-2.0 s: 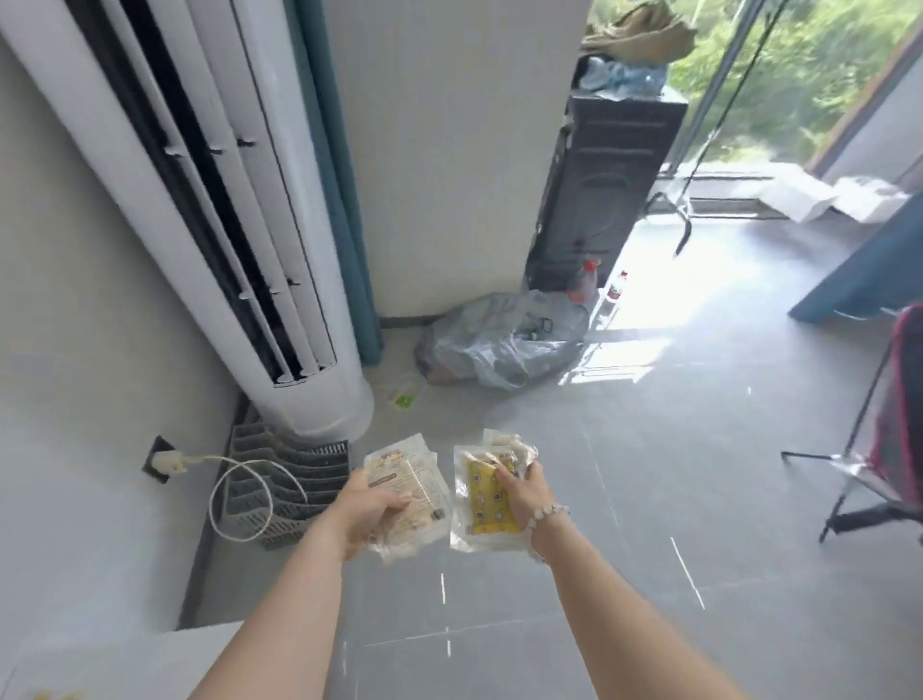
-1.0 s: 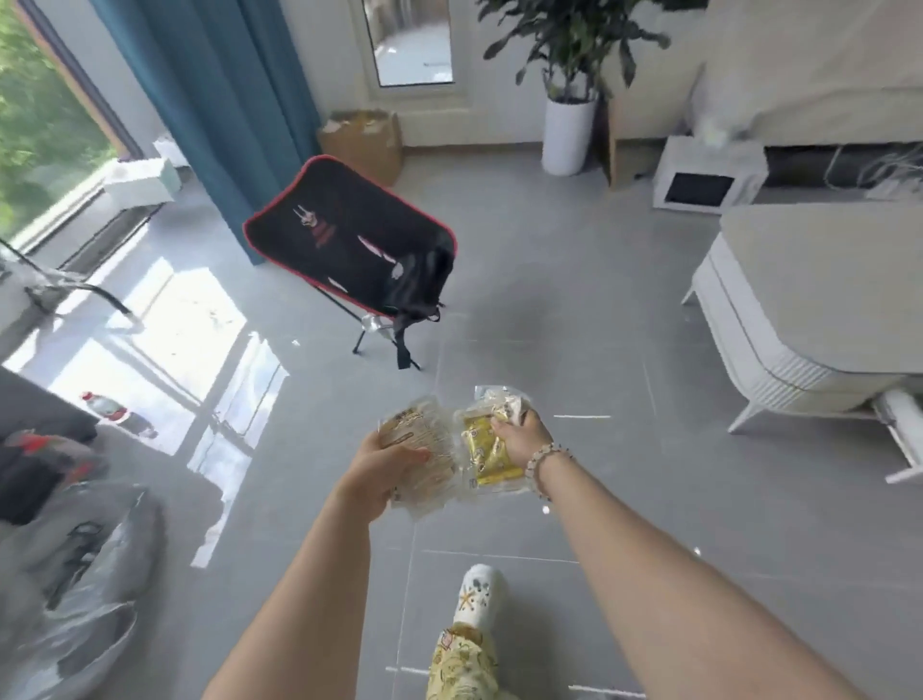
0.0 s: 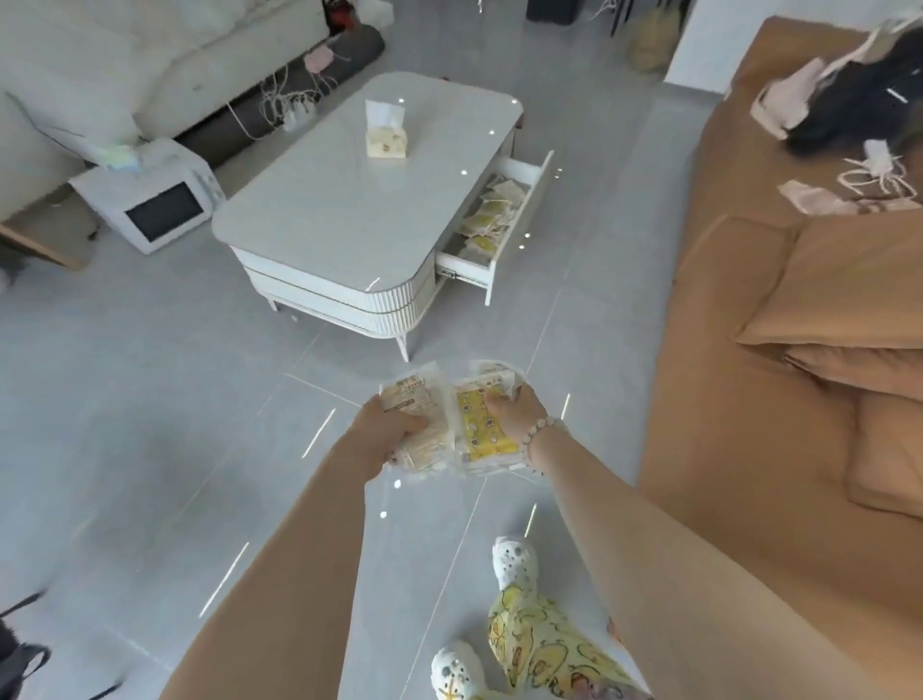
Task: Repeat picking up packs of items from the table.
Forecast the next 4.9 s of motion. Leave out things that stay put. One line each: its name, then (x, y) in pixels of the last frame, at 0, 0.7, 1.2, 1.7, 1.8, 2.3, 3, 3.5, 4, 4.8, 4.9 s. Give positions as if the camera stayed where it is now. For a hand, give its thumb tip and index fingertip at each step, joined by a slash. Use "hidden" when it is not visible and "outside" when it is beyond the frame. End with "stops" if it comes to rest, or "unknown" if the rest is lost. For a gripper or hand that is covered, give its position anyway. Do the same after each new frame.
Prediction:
bunch of clear packets with printed backs: (420, 420) (529, 249) (539, 183) (520, 105) (523, 103) (540, 83) (528, 109) (504, 172) (498, 198) (507, 132) (509, 122)
bunch of yellow-fronted packets: (486, 420) (560, 282) (566, 214) (546, 130) (548, 126) (562, 101) (549, 125) (518, 168) (511, 196) stops
left hand: (433, 426)/(423, 406) (524, 281)/(526, 262) (537, 213)/(535, 204) (523, 133)/(524, 125) (527, 128)/(526, 122) (539, 108)/(538, 105) (530, 121)/(527, 118) (508, 173)/(499, 180) (499, 201)/(490, 204) (508, 176)/(495, 170) (508, 161)/(499, 156)
right hand: (483, 393)/(495, 394) (562, 261)/(570, 274) (572, 197)/(581, 209) (547, 119)/(554, 133) (550, 115)/(554, 128) (562, 93)/(565, 102) (543, 118)/(547, 132) (516, 165)/(520, 168) (505, 193)/(507, 195) (511, 173)/(510, 168) (514, 153)/(510, 149)

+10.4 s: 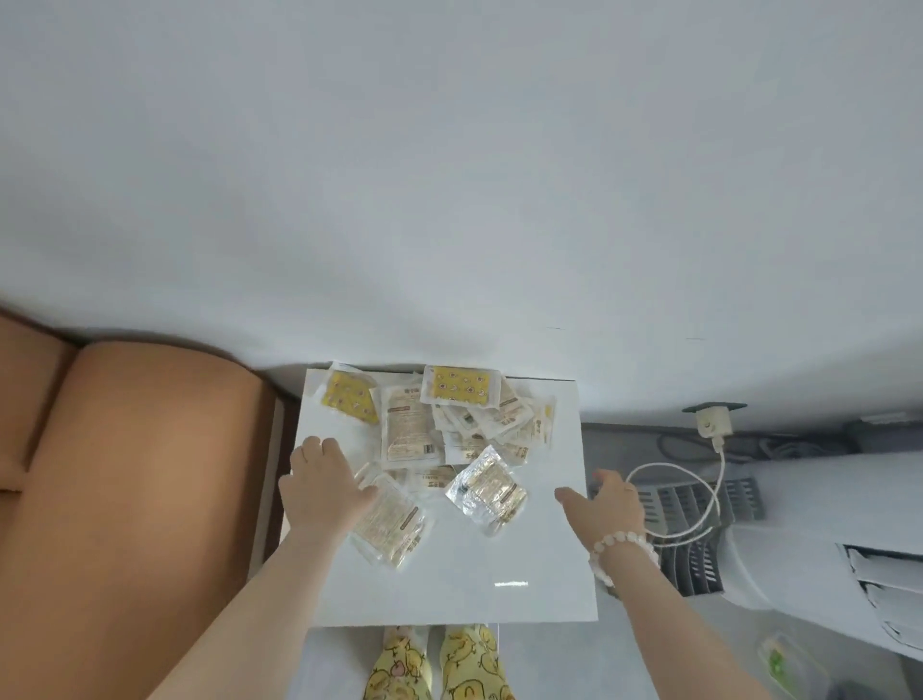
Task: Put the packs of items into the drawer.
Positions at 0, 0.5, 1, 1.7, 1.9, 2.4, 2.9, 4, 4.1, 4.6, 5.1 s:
bunch of clear packets with printed backs: (389, 520) (382, 511) (389, 517) (390, 509) (389, 512) (382, 507) (301, 523) hidden hidden hidden hidden
bunch of yellow-fronted packets: (461, 387) (457, 386) (468, 394) (478, 407) (480, 416) (513, 431) (451, 437) hidden hidden hidden hidden
left hand: (377, 478)/(333, 444) (404, 496)/(334, 535) (405, 503)/(350, 527) (405, 500)/(355, 522) (406, 504)/(351, 517) (398, 494)/(343, 492) (316, 499)/(256, 510) unknown
right hand: (560, 493)/(593, 473) (463, 373)/(498, 389) (455, 390)/(494, 398) (463, 406)/(517, 393) (463, 412)/(502, 416) (491, 428)/(520, 430) (434, 427)/(473, 419) unknown

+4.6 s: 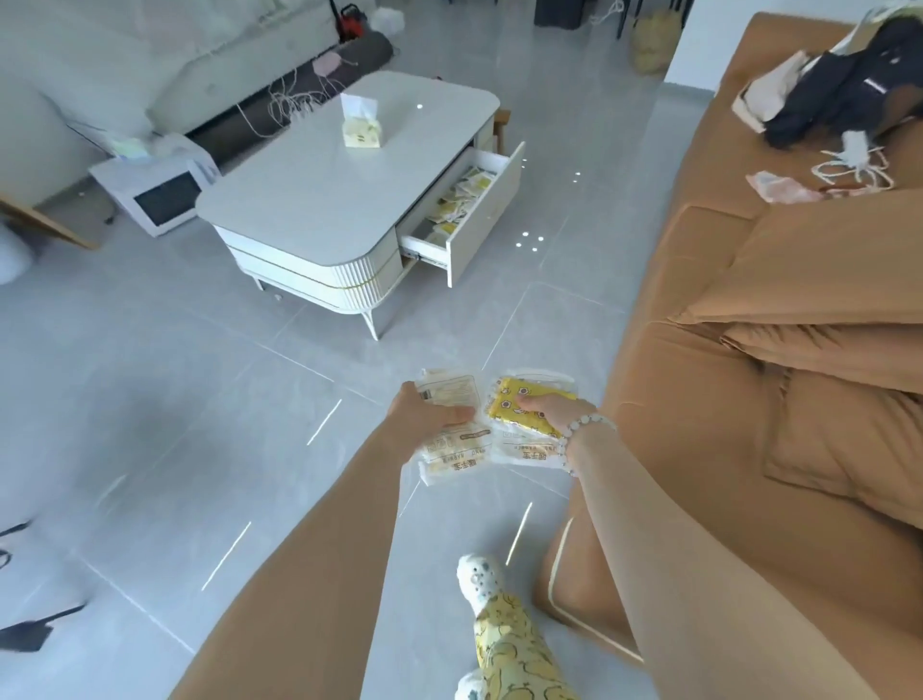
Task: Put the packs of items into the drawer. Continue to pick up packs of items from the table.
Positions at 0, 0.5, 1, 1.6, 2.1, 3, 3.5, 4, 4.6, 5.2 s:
bunch of clear packets with printed backs: (451, 426) (423, 302) (406, 230) (421, 155) (431, 142) (446, 181) (435, 217) (435, 229) (430, 215) hidden
bunch of yellow-fronted packets: (529, 416) (485, 313) (466, 250) (476, 178) (473, 162) (476, 206) (457, 234) (455, 241) stops
left hand: (482, 409)/(445, 395) (447, 284)/(421, 292) (427, 213)/(410, 226) (437, 151)/(431, 152) (443, 137)/(433, 143) (457, 171)/(442, 191) (435, 226)/(428, 216) (431, 233)/(432, 231) (445, 213)/(429, 219) (492, 42)/(492, 44)
right hand: (510, 395)/(540, 413) (467, 272)/(494, 296) (439, 203)/(468, 230) (448, 131)/(471, 157) (453, 114)/(473, 138) (462, 171)/(474, 182) (447, 211)/(458, 213) (447, 219)/(453, 216) (464, 184)/(469, 177) (517, 39)/(525, 37)

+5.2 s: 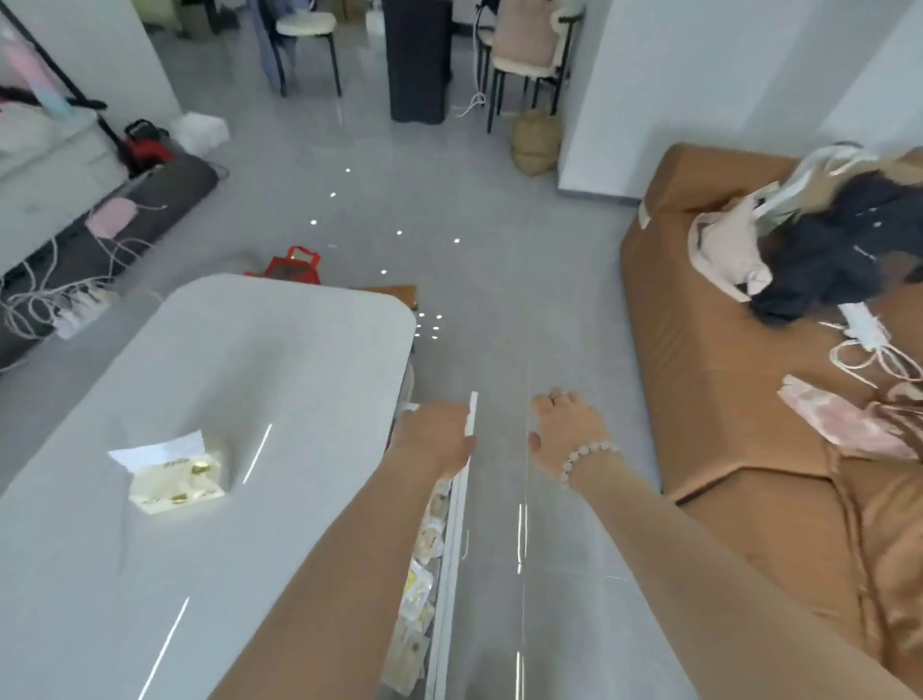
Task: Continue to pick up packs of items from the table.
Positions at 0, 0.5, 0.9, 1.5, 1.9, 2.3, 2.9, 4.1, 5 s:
left hand: (470, 426)/(461, 406) outside/(888, 464) unknown
right hand: (531, 421)/(535, 393) outside unknown

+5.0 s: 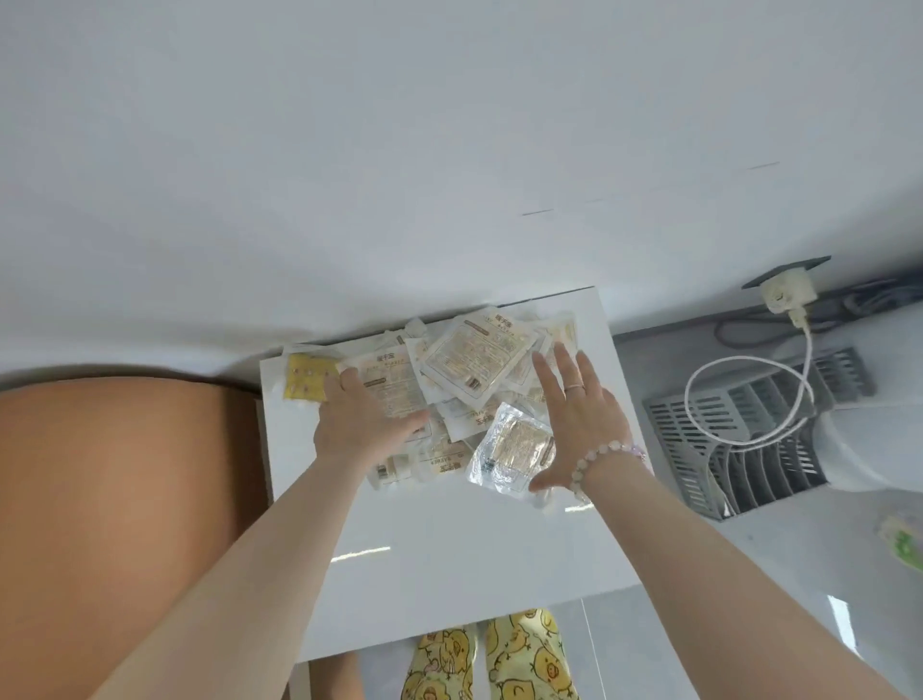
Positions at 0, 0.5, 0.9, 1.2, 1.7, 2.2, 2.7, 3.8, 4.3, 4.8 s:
fanned bunch of printed packets: (389, 382) (395, 381) (435, 369) (443, 369) (426, 380) (368, 425) (398, 439) outside hidden hidden
fanned bunch of yellow-fronted packets: (477, 355) (476, 366) (502, 416) (508, 437) (521, 478) (514, 472) (620, 490) outside hidden hidden
left hand: (431, 408)/(350, 367) (433, 360)/(362, 379) (441, 341)/(363, 366) (453, 347)/(396, 352) (422, 358)/(395, 370) (339, 412)/(331, 409) (359, 409)/(368, 412) outside unknown
right hand: (520, 478)/(540, 342) (493, 444)/(477, 339) (530, 484)/(523, 410) (519, 506)/(520, 421) (549, 510)/(546, 446) (549, 504)/(525, 473) (581, 493)/(570, 477) outside unknown

